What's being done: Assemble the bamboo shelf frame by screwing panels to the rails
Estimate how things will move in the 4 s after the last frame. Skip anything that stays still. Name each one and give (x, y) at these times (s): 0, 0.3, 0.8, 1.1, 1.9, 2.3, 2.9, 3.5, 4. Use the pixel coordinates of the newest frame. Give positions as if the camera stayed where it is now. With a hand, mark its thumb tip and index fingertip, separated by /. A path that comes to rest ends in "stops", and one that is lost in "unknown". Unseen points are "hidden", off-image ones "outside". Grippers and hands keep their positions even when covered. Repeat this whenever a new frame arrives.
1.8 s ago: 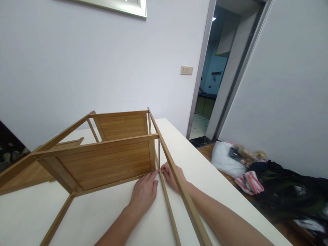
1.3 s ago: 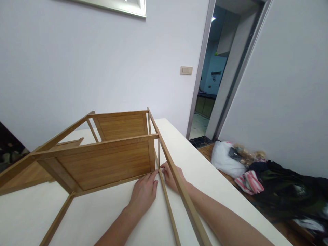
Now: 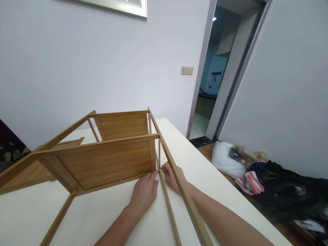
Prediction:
left hand: (155, 180)/(158, 170) (155, 180)/(158, 170) (155, 180)/(158, 170) (155, 180)/(159, 170) (155, 180)/(158, 171) (155, 180)/(160, 171) (155, 180)/(161, 171) (150, 179)/(151, 177) outside/(115, 238)
right hand: (165, 169)/(162, 170) (164, 170)/(161, 170) (164, 168)/(161, 170) (164, 170)/(162, 169) (164, 169)/(161, 170) (165, 170)/(162, 169) (165, 170)/(161, 170) (169, 168)/(165, 169) (189, 215)/(183, 209)

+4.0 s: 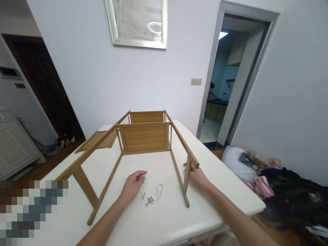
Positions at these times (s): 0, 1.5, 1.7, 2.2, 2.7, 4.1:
left hand: (145, 174)/(147, 172) (105, 199)/(100, 193) (106, 201)/(104, 196) (107, 203)/(108, 199) (111, 203)/(110, 199) (112, 206)/(113, 198)
right hand: (188, 170)/(184, 168) (184, 189)/(183, 188) (187, 188)/(186, 187) (189, 187)/(188, 188) (192, 185)/(192, 182) (171, 192)/(165, 194)

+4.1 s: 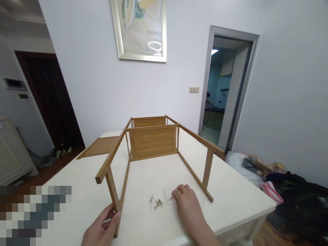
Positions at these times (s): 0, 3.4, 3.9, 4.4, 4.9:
bamboo shelf frame: (153, 146) (161, 147) (168, 142) (174, 146) (175, 149)
left hand: (120, 211)/(118, 204) (138, 160)/(137, 159) (152, 165)/(152, 155) (148, 171)/(150, 161) (151, 172)/(154, 166)

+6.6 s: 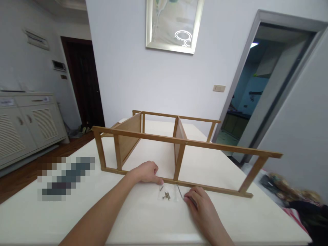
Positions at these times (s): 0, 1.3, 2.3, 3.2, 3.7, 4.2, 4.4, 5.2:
metal hex key: (180, 193) (185, 187) (185, 185) (186, 187) (186, 188) (190, 186) (188, 186) (185, 187)
left hand: (162, 184)/(152, 177) (157, 183)/(158, 178) (96, 175)/(83, 179) (182, 183)/(180, 184) (177, 178)/(177, 176) (179, 176)/(177, 178) (179, 174)/(177, 177) (176, 177)/(176, 179)
right hand: (187, 196)/(185, 199) (190, 193)/(186, 196) (190, 191)/(183, 191) (190, 190)/(185, 192) (192, 189)/(186, 180) (193, 188)/(190, 189) (193, 188)/(190, 188) (193, 183)/(190, 185)

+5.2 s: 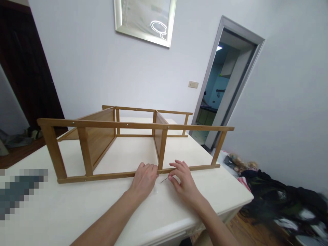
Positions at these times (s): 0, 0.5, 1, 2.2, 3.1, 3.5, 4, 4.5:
bamboo shelf frame: (158, 143) (156, 139) (157, 136) (154, 135) (154, 138) (155, 138) (158, 139) (158, 139)
metal hex key: (165, 180) (165, 171) (165, 165) (147, 199) (148, 214) (164, 183) (166, 172) (166, 172)
left hand: (156, 172)/(156, 174) (154, 167)/(157, 165) (159, 164)/(161, 164) (147, 151)/(156, 161) (148, 158)/(153, 159) (149, 159)/(155, 163) (156, 168)/(160, 169) (157, 169)/(160, 166)
right hand: (172, 174)/(169, 177) (171, 166)/(169, 169) (171, 161)/(169, 165) (157, 192)/(154, 195) (158, 211)/(152, 202) (173, 188)/(168, 186) (170, 179)/(166, 175) (171, 177)/(168, 176)

